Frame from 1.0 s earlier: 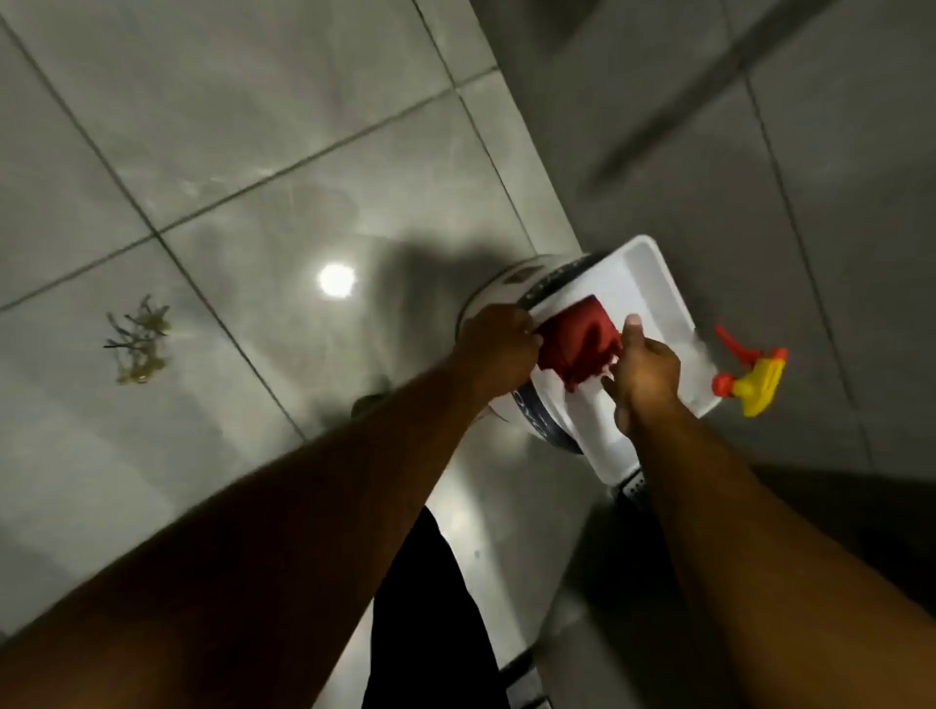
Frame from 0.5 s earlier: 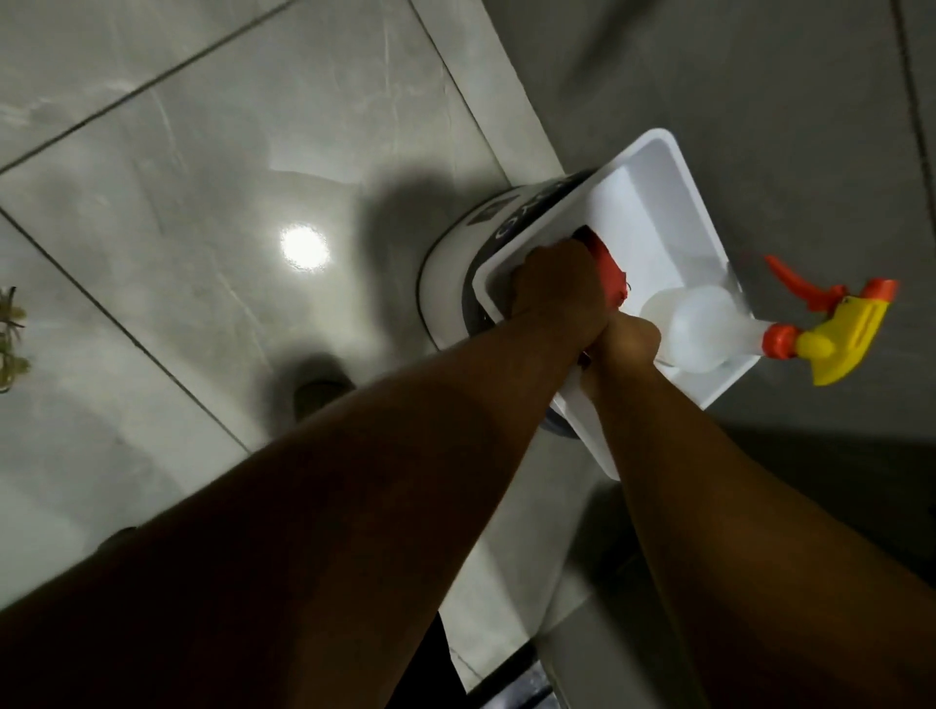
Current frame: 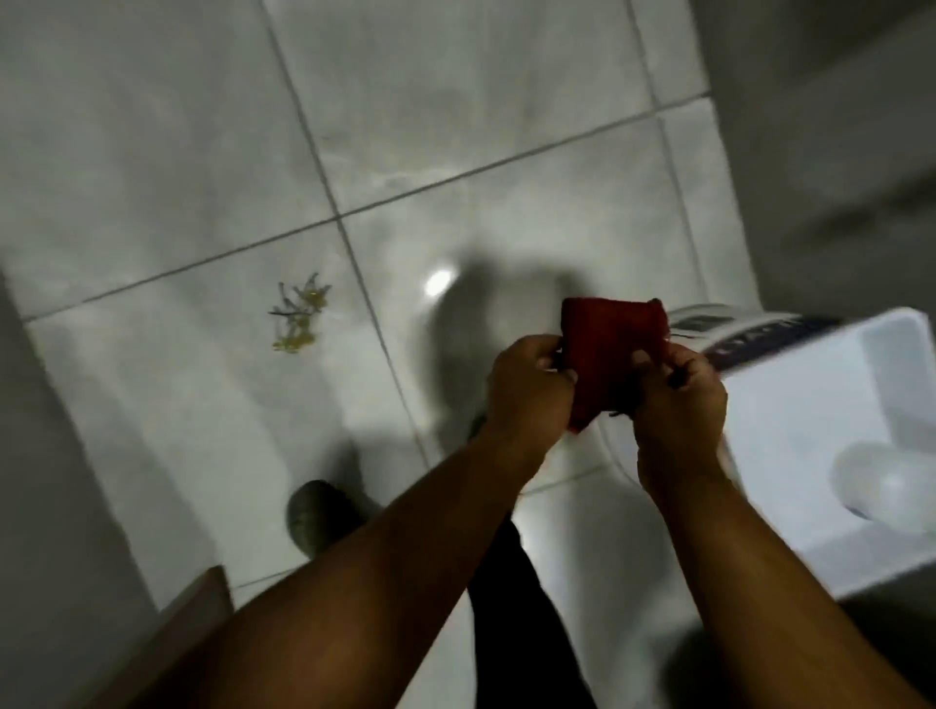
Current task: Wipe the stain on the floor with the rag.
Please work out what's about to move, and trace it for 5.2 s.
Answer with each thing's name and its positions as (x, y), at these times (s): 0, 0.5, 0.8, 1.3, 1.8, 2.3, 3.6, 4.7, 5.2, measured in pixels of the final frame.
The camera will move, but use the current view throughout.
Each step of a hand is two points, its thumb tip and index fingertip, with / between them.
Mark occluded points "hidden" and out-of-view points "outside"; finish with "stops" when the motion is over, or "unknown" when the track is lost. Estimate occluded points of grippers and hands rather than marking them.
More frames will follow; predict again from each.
folded red rag: (608, 351) (279, 367) (309, 354) (336, 330) (316, 318) (295, 312) (335, 289) (241, 321) (330, 275)
left hand: (571, 376)/(573, 345) (273, 384)/(265, 371) (229, 406)/(192, 388) (241, 390)/(203, 366) (239, 395)/(198, 368) (241, 396)/(201, 368) (241, 395)/(201, 368) (219, 380)/(179, 356) (208, 362)/(168, 341)
right hand: (644, 356)/(643, 348) (306, 346)/(303, 332) (323, 351)/(334, 328) (342, 355)/(345, 320) (326, 336)/(325, 304) (304, 331)/(306, 300) (343, 309)/(342, 277) (243, 344)/(238, 310) (323, 283)/(336, 251)

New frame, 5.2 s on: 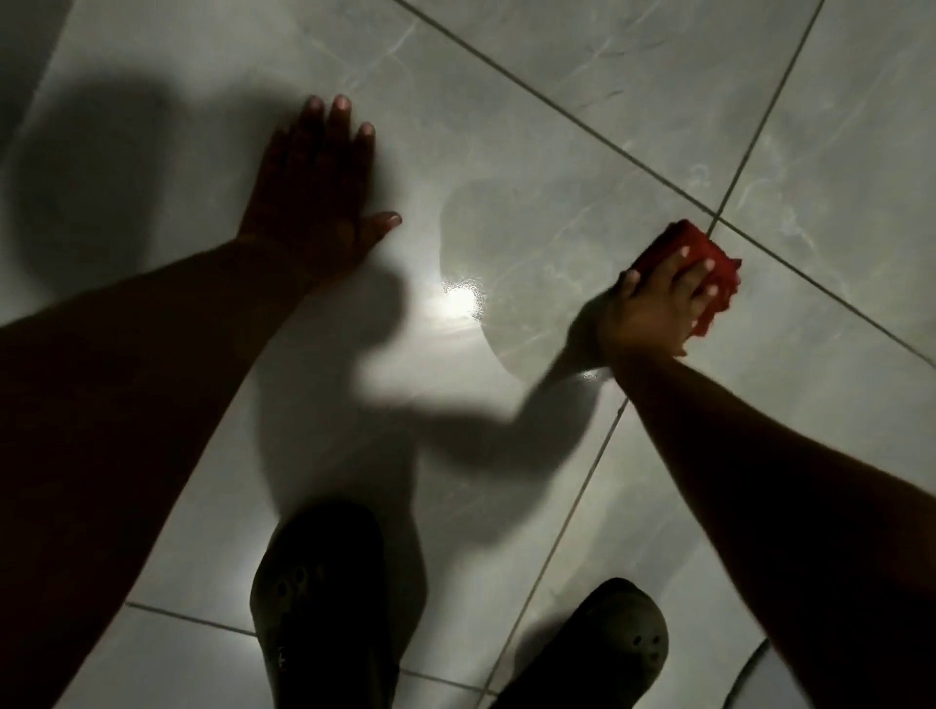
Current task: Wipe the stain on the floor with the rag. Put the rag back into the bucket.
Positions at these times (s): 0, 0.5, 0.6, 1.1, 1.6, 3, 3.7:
folded red rag: (684, 278) (581, 210) (687, 250) (503, 275) (661, 181) (607, 338) outside
left hand: (391, 212)/(364, 123) (389, 217)/(361, 126) (391, 217)/(367, 125) (395, 218)/(361, 123) (394, 218)/(363, 123) (579, 339)/(556, 327) unknown
right hand: (638, 271)/(690, 251) (559, 267)/(572, 213) (643, 276)/(678, 234) (473, 335)/(478, 276) (601, 193)/(649, 154) (621, 359)/(621, 366) outside

